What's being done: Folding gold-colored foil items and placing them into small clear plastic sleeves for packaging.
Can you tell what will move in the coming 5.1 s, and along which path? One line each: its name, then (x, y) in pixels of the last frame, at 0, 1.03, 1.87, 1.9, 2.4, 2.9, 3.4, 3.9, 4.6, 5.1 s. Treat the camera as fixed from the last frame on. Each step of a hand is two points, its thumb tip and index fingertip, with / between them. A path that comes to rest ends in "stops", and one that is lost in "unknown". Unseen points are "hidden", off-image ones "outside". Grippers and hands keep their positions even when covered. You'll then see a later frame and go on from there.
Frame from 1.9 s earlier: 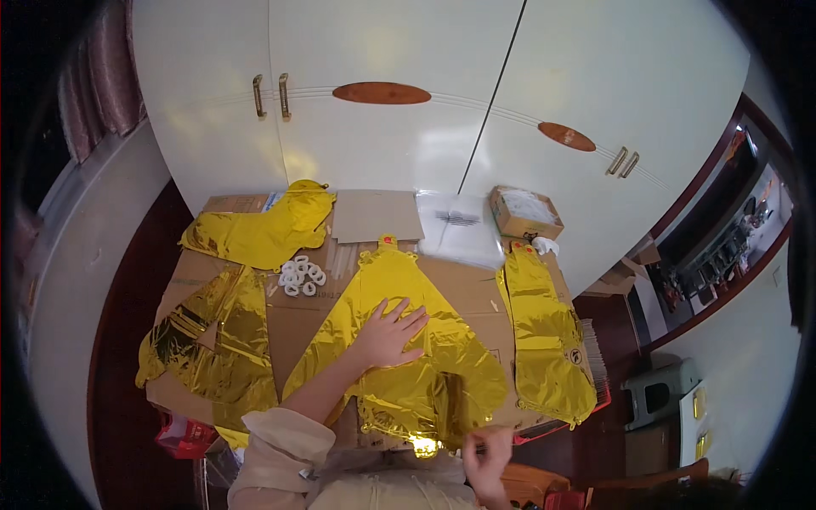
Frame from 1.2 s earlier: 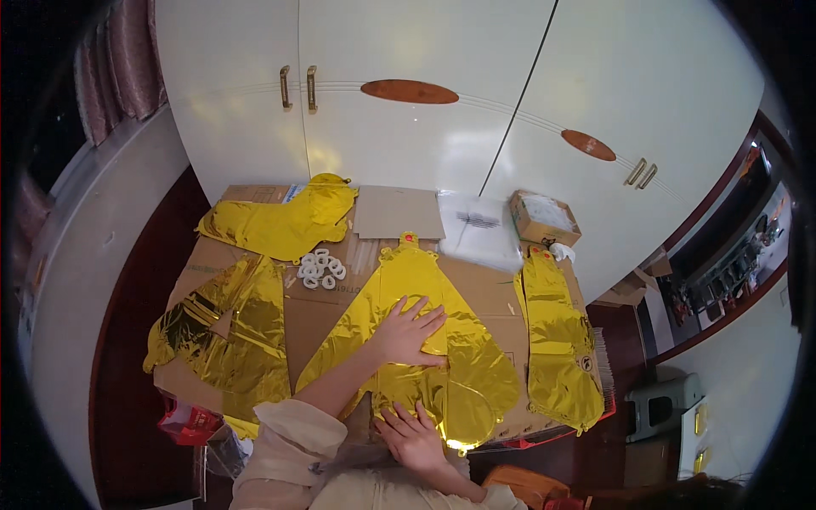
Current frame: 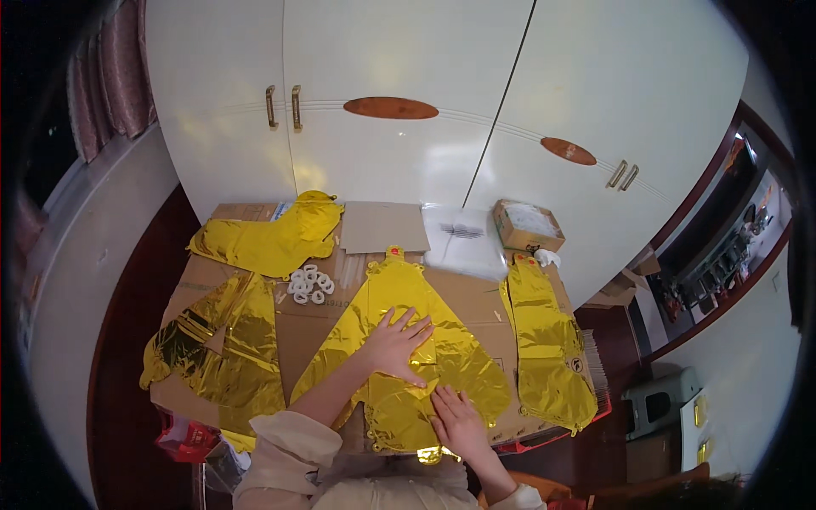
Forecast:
right hand: (431, 419)/(433, 395) (424, 434)/(432, 389) (435, 461)/(435, 421) (435, 459)/(434, 422) (472, 435)/(482, 415) (461, 445)/(466, 422) (441, 427)/(439, 406) (457, 432)/(450, 411) (430, 436)/(426, 413) (429, 429)/(428, 400)

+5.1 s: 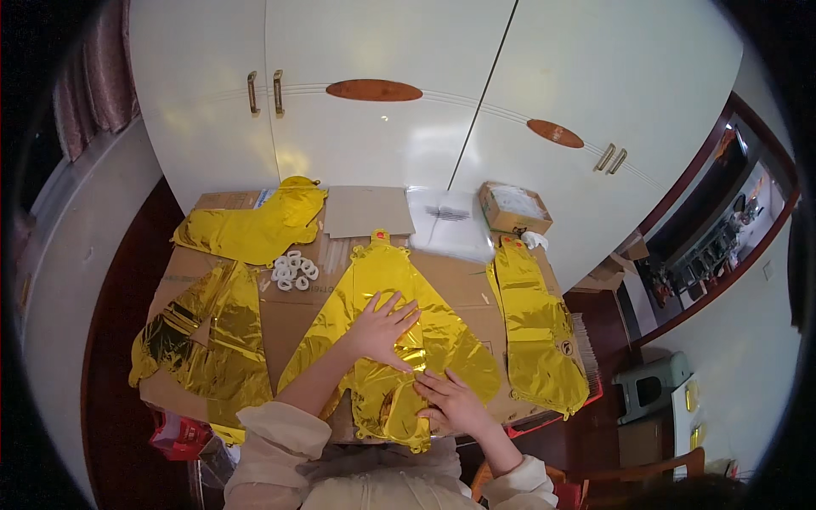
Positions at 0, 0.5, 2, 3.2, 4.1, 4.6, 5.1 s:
right hand: (420, 415)/(417, 385) (420, 420)/(420, 370) (422, 430)/(420, 385) (446, 399)/(444, 372) (431, 375)/(431, 346) (471, 374)/(491, 347) (477, 374)/(489, 358)

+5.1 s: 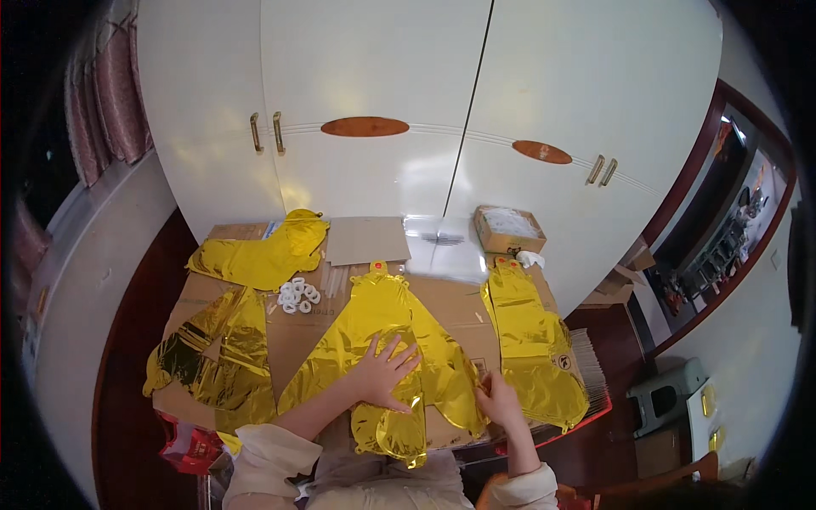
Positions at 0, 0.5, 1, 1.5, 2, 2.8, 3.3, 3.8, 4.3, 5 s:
left hand: (408, 412)/(417, 355) (407, 413)/(414, 354) (389, 401)/(411, 359) (393, 388)/(407, 358) (375, 352)/(382, 329) (410, 345)/(412, 311) (409, 359)/(410, 310) (411, 361)/(411, 311) unknown
right hand: (473, 390)/(485, 375) (470, 395)/(484, 369) (440, 373)/(441, 354) (417, 366)/(415, 343) (410, 378)/(411, 351) (403, 387)/(408, 358) (417, 384)/(417, 358) (420, 430)/(422, 417) (424, 409)/(417, 389) (425, 415)/(417, 396)

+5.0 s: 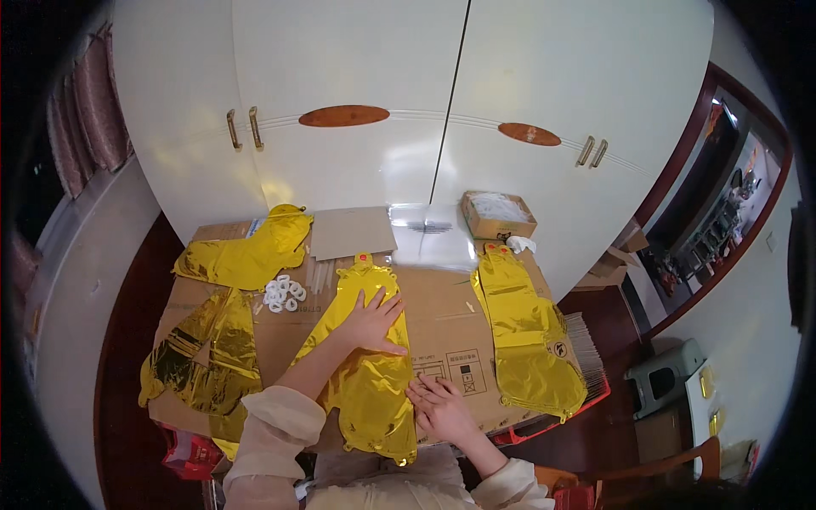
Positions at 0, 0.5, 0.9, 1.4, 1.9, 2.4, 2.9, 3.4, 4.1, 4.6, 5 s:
left hand: (404, 355)/(400, 302) (408, 343)/(398, 291) (408, 326)/(398, 284) (402, 296)/(391, 268) (411, 344)/(405, 305) (408, 368)/(399, 309) (407, 371)/(398, 309) (405, 371)/(399, 308) (412, 348)/(397, 296) (382, 313)/(370, 284) (344, 367)/(335, 338)
right hand: (420, 409)/(410, 391) (420, 409)/(410, 393) (422, 408)/(410, 391) (422, 408)/(410, 393) (420, 408)/(411, 392) (427, 355)/(411, 341) (430, 368)/(408, 362) (439, 400)/(416, 393) (439, 404)/(419, 399) (438, 399)/(418, 392) (403, 352)/(409, 324)

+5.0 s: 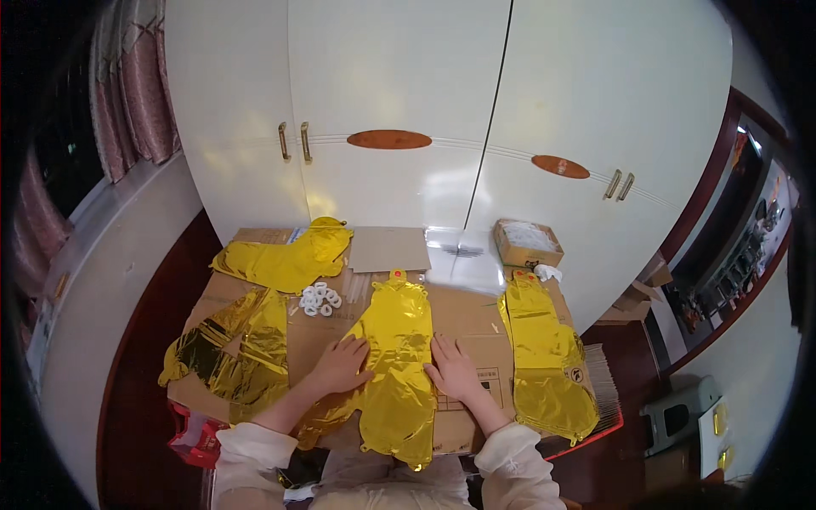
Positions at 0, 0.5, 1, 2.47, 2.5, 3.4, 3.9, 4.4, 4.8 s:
gold foil balloon: (391, 371) (397, 374) (393, 377) (414, 374) stops
left hand: (369, 374)/(364, 346) (386, 381)/(379, 348) (324, 406)/(301, 379) (383, 366)/(382, 344) (383, 366)/(383, 342) (390, 363)/(388, 327) (391, 365)/(389, 326) (386, 376)/(389, 326) (391, 384)/(393, 330)
right hand: (427, 365)/(436, 339) (426, 369)/(436, 342) (408, 383)/(408, 352) (421, 387)/(414, 378) (420, 386)/(414, 378) (421, 388)/(417, 385) stops

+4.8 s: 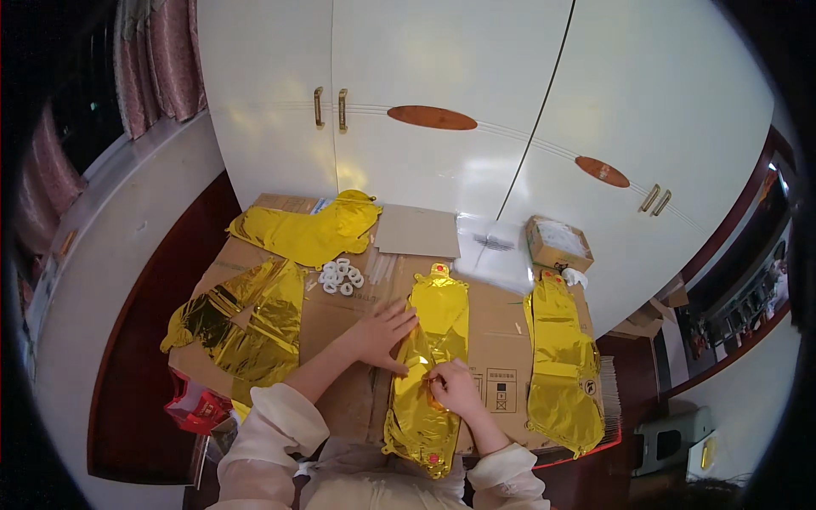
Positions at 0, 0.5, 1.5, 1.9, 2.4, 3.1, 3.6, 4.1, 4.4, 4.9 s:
left hand: (405, 373)/(414, 317) (401, 385)/(414, 326) (405, 392)/(411, 336) (411, 367)/(411, 315) unknown
right hand: (436, 382)/(434, 376) (436, 381)/(434, 376) (436, 382)/(435, 377) (435, 382)/(434, 378) (435, 383)/(433, 378) (411, 397)/(403, 378) (399, 421)/(384, 405) (397, 420)/(382, 406) (397, 421)/(382, 405) (434, 410)/(428, 387)

